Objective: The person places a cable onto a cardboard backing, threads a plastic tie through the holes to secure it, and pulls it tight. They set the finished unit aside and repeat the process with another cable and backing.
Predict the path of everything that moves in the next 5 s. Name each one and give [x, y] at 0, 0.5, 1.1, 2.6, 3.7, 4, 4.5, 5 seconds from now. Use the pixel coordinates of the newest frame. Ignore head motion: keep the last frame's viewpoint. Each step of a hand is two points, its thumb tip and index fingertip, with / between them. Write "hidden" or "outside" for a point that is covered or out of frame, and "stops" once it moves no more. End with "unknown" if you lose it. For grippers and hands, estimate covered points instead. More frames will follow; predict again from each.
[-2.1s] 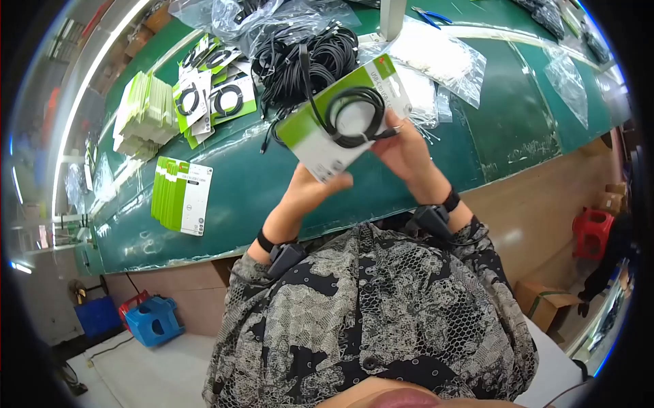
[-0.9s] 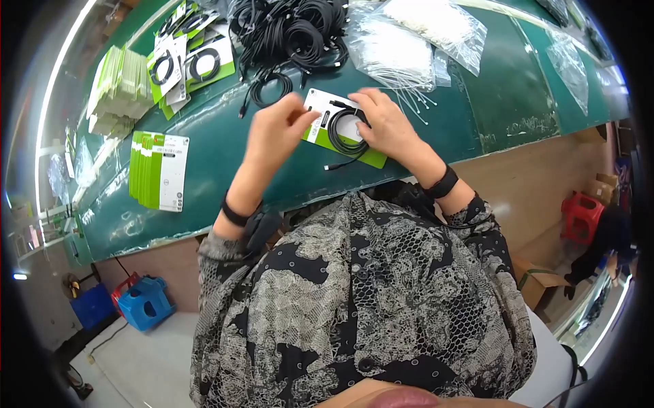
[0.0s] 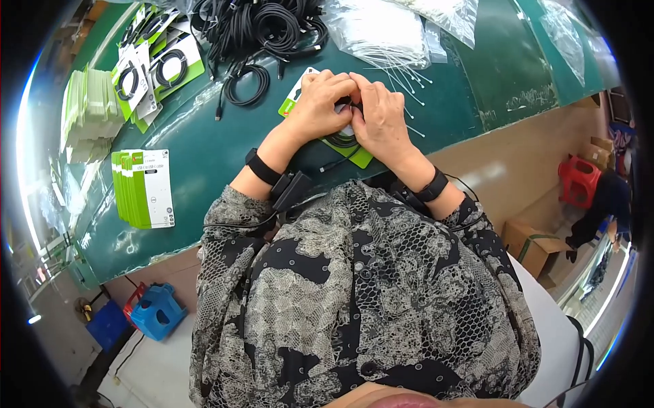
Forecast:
green and white backing card: [335, 124] [333, 122] [334, 124] [326, 130] [327, 69] [335, 58] stops
coiled black USB cable: [343, 125] [347, 127] [351, 129] [345, 124] [333, 60] [334, 48] [340, 51] [338, 54]
white zip tie: [415, 131] [415, 131] [415, 131] [415, 131] [384, 113] [369, 104] [360, 88] [354, 94]
left hand: [350, 105]/[353, 100] [350, 106]/[352, 100] [346, 106]/[353, 95] [326, 149]/[336, 140] [314, 84]/[318, 74] [306, 71]/[315, 63] [304, 74]/[319, 71] [303, 78]/[317, 75]
right hand: [360, 107]/[356, 76] [363, 109]/[360, 85] [368, 120]/[366, 102] [359, 154]/[347, 141] [404, 119]/[407, 117] [386, 113]/[389, 108] [374, 96]/[375, 91] [369, 100]/[370, 96]

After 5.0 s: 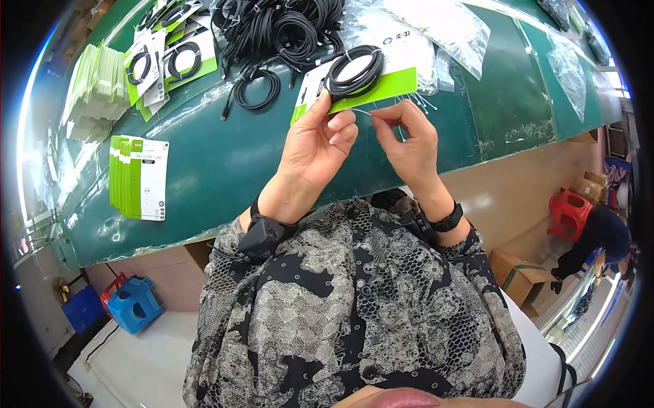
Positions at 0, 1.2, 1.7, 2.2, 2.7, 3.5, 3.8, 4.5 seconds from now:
green and white backing card: [355, 75] [281, 55] [352, 60] [314, 67] [312, 78] [385, 174] [389, 181] [389, 205]
coiled black USB cable: [355, 71] hidden [345, 65] [337, 64] [339, 80] hidden hidden hidden
white zip tie: [365, 112] hidden [324, 110] [327, 120] [341, 147] hidden hidden hidden
left hand: [317, 90]/[332, 89] [291, 81]/[301, 75] [310, 91]/[333, 82] [312, 96]/[318, 80] [308, 117]/[307, 97] [342, 169]/[370, 160] [347, 177]/[381, 169] [349, 195]/[378, 187]

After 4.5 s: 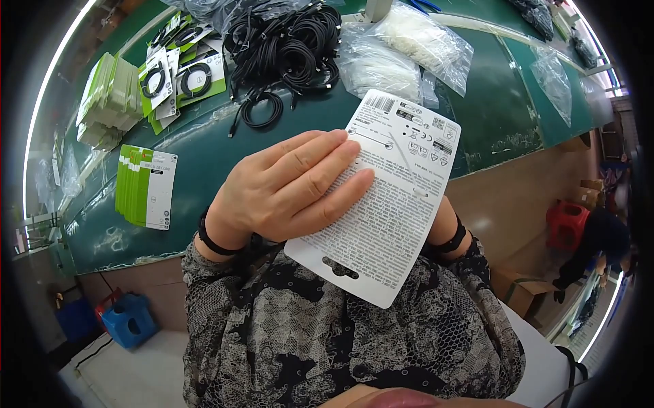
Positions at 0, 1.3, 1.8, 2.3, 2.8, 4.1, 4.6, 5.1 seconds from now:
green and white backing card: [376, 197] [324, 91] [325, 92] [332, 95] [327, 91] [331, 97] [328, 103] [323, 105]
coiled black USB cable: hidden [345, 91] [342, 95] [349, 100] [343, 98] [343, 104] stops
white zip tie: hidden [355, 124] [352, 124] [333, 157] [353, 130] [345, 143] stops
left hand: [341, 186]/[364, 174] [319, 122]/[315, 100] [316, 124]/[316, 104] [318, 127]/[321, 109] [311, 123]/[316, 103] [308, 122]/[320, 111] [307, 130]/[317, 108] [311, 132]/[313, 111]
right hand: [355, 206]/[338, 157] [367, 120]/[371, 113] [371, 136]/[373, 129] [347, 177]/[338, 171] [368, 138]/[368, 128] [364, 142]/[362, 130] [362, 144]/[361, 134] [361, 143]/[357, 134]

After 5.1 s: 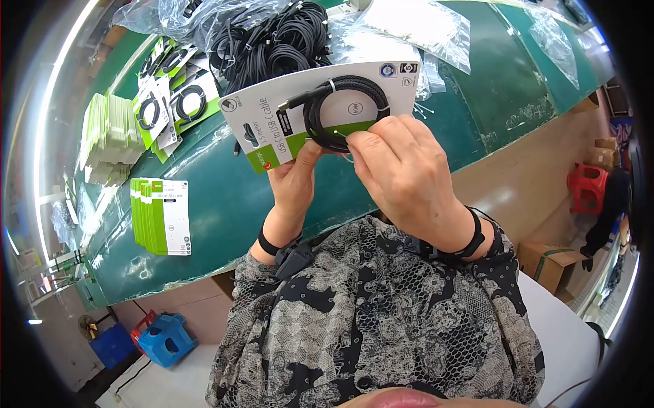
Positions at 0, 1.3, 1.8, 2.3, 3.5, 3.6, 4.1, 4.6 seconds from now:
green and white backing card: [321, 113] [390, 188] [365, 129] [357, 121] [350, 139] [352, 142] stops
coiled black USB cable: [345, 113] hidden [381, 139] [371, 120] [345, 137] [350, 137] [357, 139] [351, 141]
white zip tie: [345, 153] [360, 158] [365, 173] [364, 144] [344, 138] [353, 140] [362, 155] [354, 157]
left hand: [313, 144]/[312, 121] [359, 180]/[356, 160] [332, 161]/[350, 146] [329, 142]/[359, 137] [334, 161]/[322, 152] [343, 166]/[330, 157] [349, 175]/[338, 170] [339, 178]/[330, 174]
right hand: [368, 149]/[362, 141] [376, 173]/[375, 156] [398, 124]/[375, 101] [371, 145]/[365, 118] [353, 154]/[345, 140] [354, 158]/[346, 145] [365, 164]/[360, 163] [363, 166]/[353, 173]

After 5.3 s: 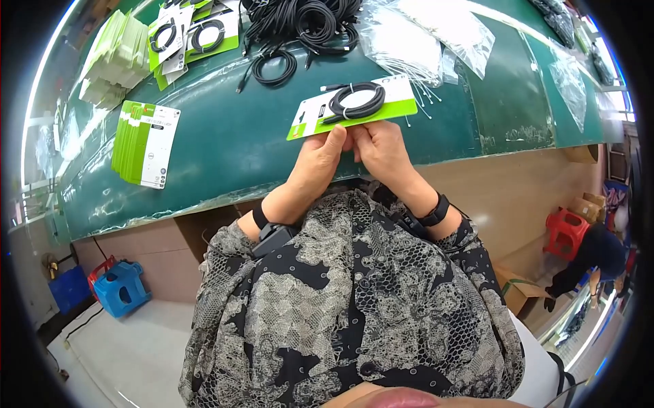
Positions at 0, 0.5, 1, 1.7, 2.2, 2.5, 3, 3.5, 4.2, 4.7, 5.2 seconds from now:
green and white backing card: [353, 105] [332, 117] [336, 110] [318, 101] [325, 109] [324, 113] [332, 117] [329, 114] [342, 71] [345, 77] [341, 82]
coiled black USB cable: [356, 101] [345, 113] [349, 106] [335, 107] [337, 110] [337, 117] [340, 122] [333, 116] [344, 81] [350, 88] [343, 94]
white zip tie: [344, 113] [337, 124] [343, 116] [326, 117] [328, 119] [323, 118] [326, 121] [324, 103] [321, 74] [327, 86] [320, 88]
left hand: [344, 131]/[350, 128] [332, 129]/[334, 119] [338, 126]/[336, 117] [322, 122]/[322, 111] [323, 125]/[324, 115] [320, 125]/[322, 112] [318, 123]/[320, 110] [318, 119]/[321, 106] [317, 98]/[329, 90] [332, 97]/[341, 90] [340, 108]/[336, 97]
right hand: [353, 126]/[345, 121] [344, 137]/[332, 121] [344, 129]/[335, 116] [338, 124]/[329, 106] [331, 130]/[331, 104] [332, 110]/[320, 91] [339, 109]/[326, 108] [326, 102]/[323, 89] [358, 81]/[361, 70] [361, 94]/[362, 77] [366, 92]/[354, 83]

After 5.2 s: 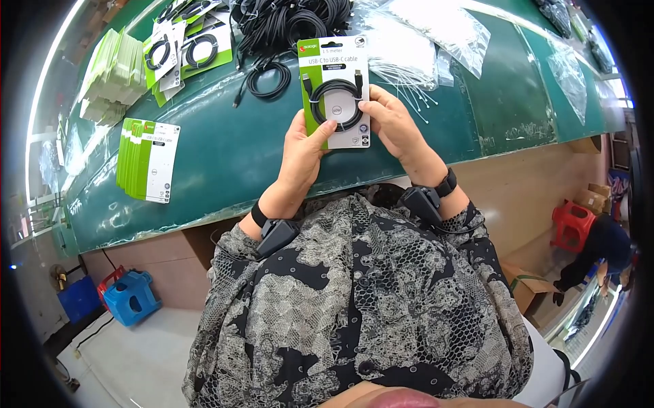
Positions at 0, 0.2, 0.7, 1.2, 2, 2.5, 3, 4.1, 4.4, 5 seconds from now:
green and white backing card: [334, 93] [331, 92] [337, 97] [333, 98] [329, 101] [334, 102] [329, 97] [331, 87] [342, 87] [344, 70]
coiled black USB cable: [336, 105] [332, 105] [339, 110] [340, 112] [339, 117] [338, 115] [336, 107] [332, 96] [339, 92] [340, 76]
white zip tie: [314, 101] [311, 104] [319, 108] [318, 113] [317, 119] [316, 114] [316, 109] [311, 98] [318, 91] [317, 76]
white zip tie: hidden hidden hidden hidden hidden hidden hidden [407, 85] [412, 94] [411, 99]
left hand: [334, 120]/[329, 108] [331, 121]/[326, 106] [337, 128]/[332, 110] [339, 128]/[331, 107] [327, 114]/[327, 102] [321, 109]/[330, 106] [325, 112]/[332, 101] [331, 104]/[329, 89] [340, 106]/[338, 90] [344, 96]/[342, 77]
right hand: [359, 102]/[347, 93] [356, 103]/[346, 94] [358, 104]/[352, 95] [358, 115]/[355, 86] [351, 124]/[356, 76] [335, 144]/[320, 114] [338, 140]/[330, 120] [417, 88]/[421, 83] [423, 86]/[424, 84] [417, 101]/[418, 97]

